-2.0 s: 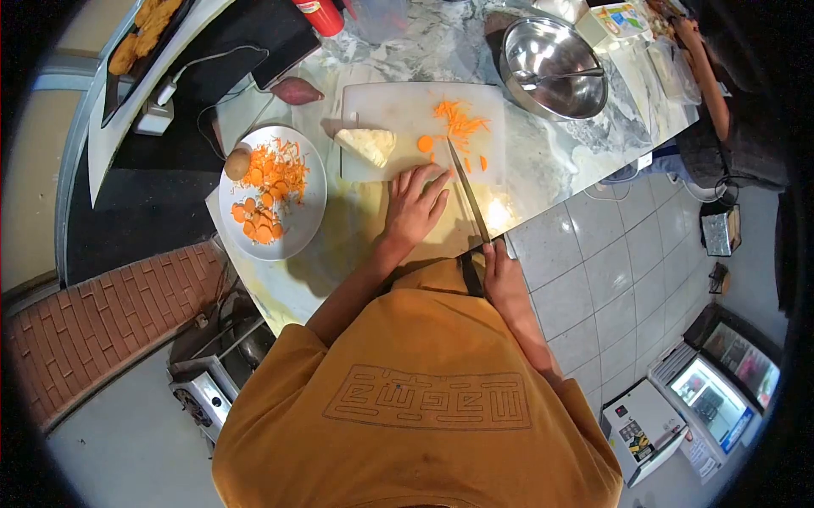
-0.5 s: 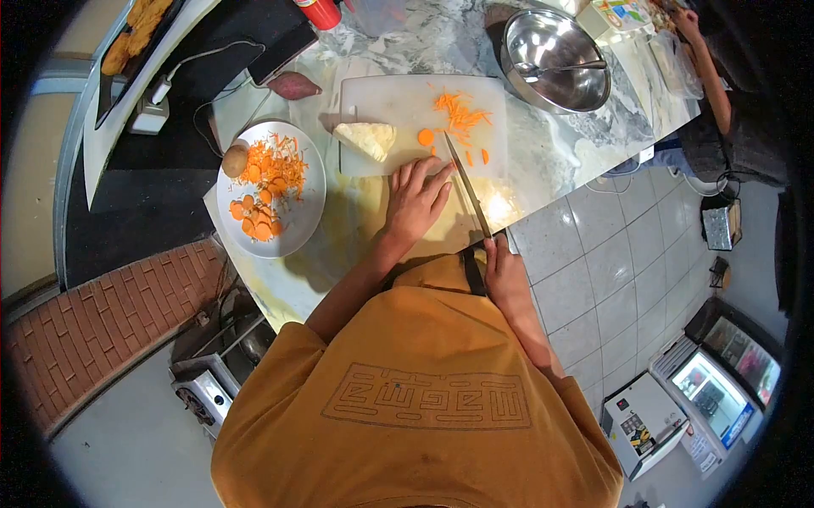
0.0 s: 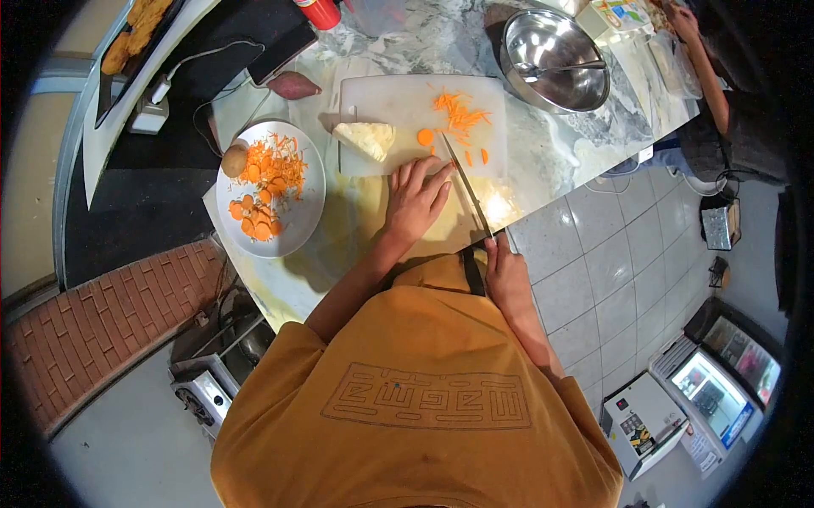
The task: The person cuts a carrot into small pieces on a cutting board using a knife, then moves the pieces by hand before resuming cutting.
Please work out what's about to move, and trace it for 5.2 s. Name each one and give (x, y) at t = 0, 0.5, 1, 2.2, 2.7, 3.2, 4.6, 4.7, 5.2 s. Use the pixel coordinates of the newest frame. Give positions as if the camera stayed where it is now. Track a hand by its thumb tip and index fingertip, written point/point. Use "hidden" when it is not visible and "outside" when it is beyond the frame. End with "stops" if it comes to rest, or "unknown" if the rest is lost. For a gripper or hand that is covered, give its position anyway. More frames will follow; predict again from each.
long kitchen knife: (471, 194) (471, 195) (472, 195) (476, 188) (519, 156) (495, 113) (467, 100) (464, 101) (489, 91)
small carrot slice: (453, 165) (453, 164) hidden hidden hidden (483, 166) hidden hidden hidden
left hand: (446, 186)/(452, 166) (446, 185)/(453, 164) (440, 181)/(436, 160) (453, 145)/(456, 143) (461, 140)/(467, 144) (473, 168)/(479, 172) (440, 162)/(438, 142) (438, 169)/(437, 149) (460, 185)/(461, 169)
right hand: (489, 242)/(497, 246) (489, 243)/(499, 245) (490, 241)/(499, 243) (502, 224)/(498, 250) (509, 206)/(502, 221) (479, 175)/(483, 170) (482, 158)/(481, 142) (483, 155)/(481, 138) (497, 140)/(498, 137)

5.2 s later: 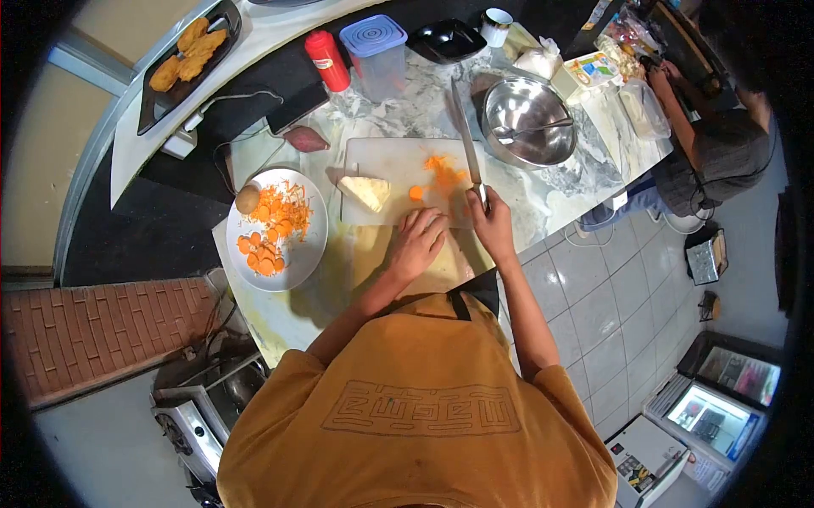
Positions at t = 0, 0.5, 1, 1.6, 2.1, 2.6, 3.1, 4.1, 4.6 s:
long kitchen knife: (469, 152) (474, 245) (469, 243) (464, 244) (463, 244) (467, 250) (465, 247) (460, 249) (472, 236)
left hand: (444, 234)/(445, 219) (446, 237)/(448, 214) (444, 235)/(444, 214) (444, 236)/(446, 215) (443, 233)/(442, 214) (445, 234)/(447, 217) (426, 209)/(436, 204) (426, 217)/(427, 203) (432, 222)/(437, 208)
right hand: (475, 194)/(476, 192) (490, 283)/(494, 289) (484, 285)/(490, 290) (480, 287)/(488, 292) (476, 285)/(485, 290) (484, 288)/(485, 293) (487, 293)/(499, 295) (484, 283)/(488, 293) (493, 277)/(493, 294)

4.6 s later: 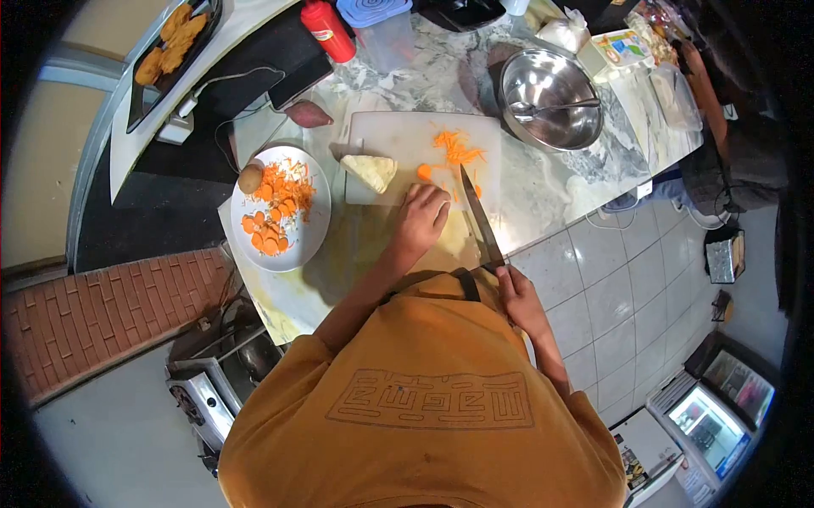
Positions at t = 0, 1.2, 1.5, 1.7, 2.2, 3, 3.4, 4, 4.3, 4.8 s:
left hand: (439, 206)/(446, 191) (444, 220)/(450, 200) (443, 222)/(448, 202) (442, 221)/(450, 201) (447, 221)/(455, 200) (449, 222)/(455, 200) (449, 222)/(456, 201) (449, 221)/(455, 200) stops
right hand: (502, 269)/(501, 285) (494, 274)/(499, 282) (493, 276)/(499, 281) (491, 273)/(498, 276) stops

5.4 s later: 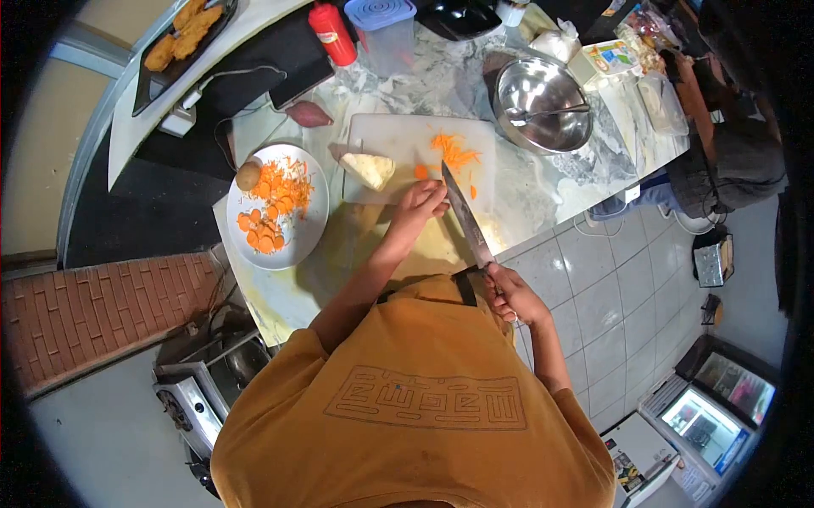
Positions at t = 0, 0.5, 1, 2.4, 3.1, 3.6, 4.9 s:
long kitchen knife: (468, 225) (474, 237) (482, 226) (504, 224) (488, 224) (468, 224) (449, 218)
small carrot slice: hidden hidden hidden (419, 173) (425, 186) (433, 196) (436, 193)
left hand: (442, 190)/(442, 185) (449, 193)/(450, 194) (444, 163)/(444, 161) (430, 201)/(428, 183) (427, 196)/(426, 181) (433, 199)/(436, 190) (432, 207)/(433, 194)
right hand: (494, 264)/(498, 288) (497, 273)/(500, 296) (503, 267)/(502, 291) (512, 264)/(506, 286) (500, 266)/(503, 279) (489, 260)/(487, 264) (459, 264)/(463, 270)

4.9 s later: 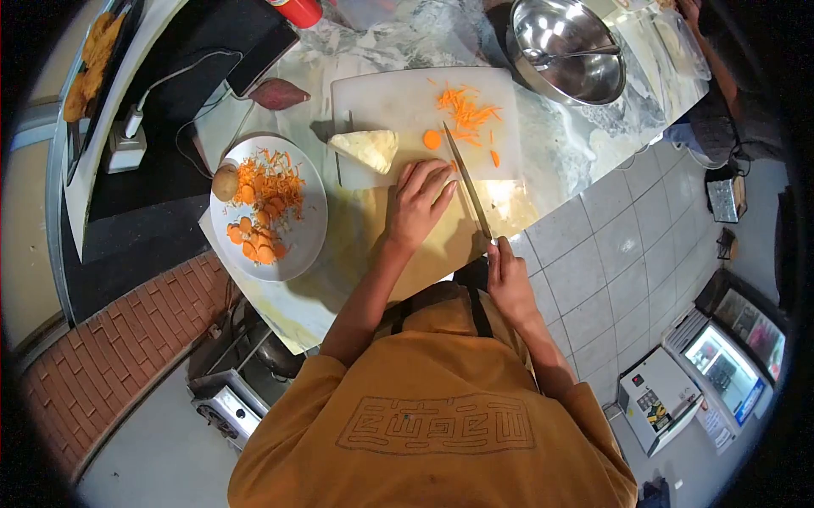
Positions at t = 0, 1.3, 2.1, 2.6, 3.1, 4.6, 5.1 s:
long kitchen knife: (472, 192) (466, 193) (483, 210) (492, 203) (495, 200) (514, 214) (510, 212)
left hand: (451, 184)/(451, 168) (453, 184)/(455, 170) (455, 182)/(455, 166) (459, 196)/(467, 173) (459, 197)/(464, 173) (488, 165)/(496, 159) (436, 168)/(434, 153)
right hand: (492, 247)/(495, 250) (480, 249)/(487, 254) (507, 259)/(503, 259) (517, 251)/(511, 246) (516, 254)/(517, 258) (534, 252)/(526, 284) (531, 257)/(522, 277)

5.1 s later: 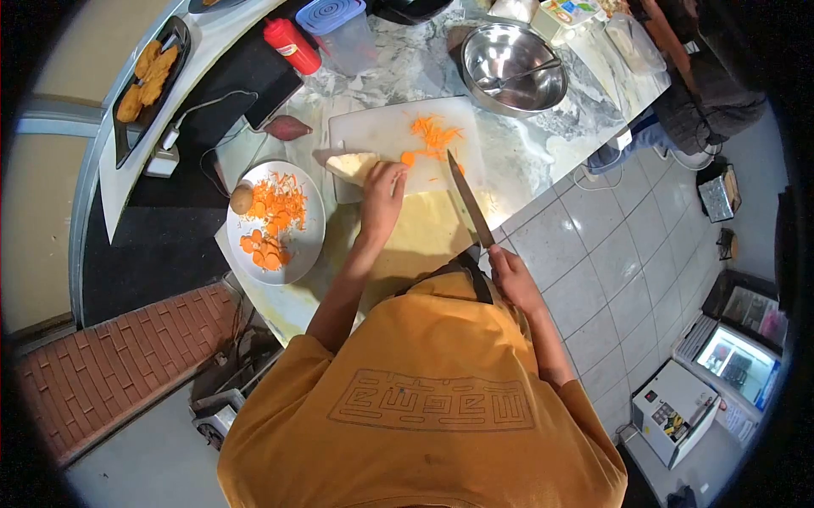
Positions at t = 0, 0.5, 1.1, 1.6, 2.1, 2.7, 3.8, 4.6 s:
long kitchen knife: (473, 210) (455, 205) (459, 208) (458, 210) (455, 205) (454, 201) (458, 205) (468, 184)
left hand: (409, 178)/(407, 167) (428, 201)/(432, 183) (430, 200)/(432, 181) (431, 202)/(431, 181) (432, 203)/(432, 183) (428, 201)/(431, 181) (432, 203)/(433, 181) (435, 155)/(439, 151)
right hand: (495, 245)/(493, 267) (478, 237)/(478, 247) (480, 246)/(483, 253) (480, 247)/(483, 255) (479, 244)/(488, 249) (484, 238)/(493, 242) (483, 238)/(485, 245) (497, 220)/(496, 249)

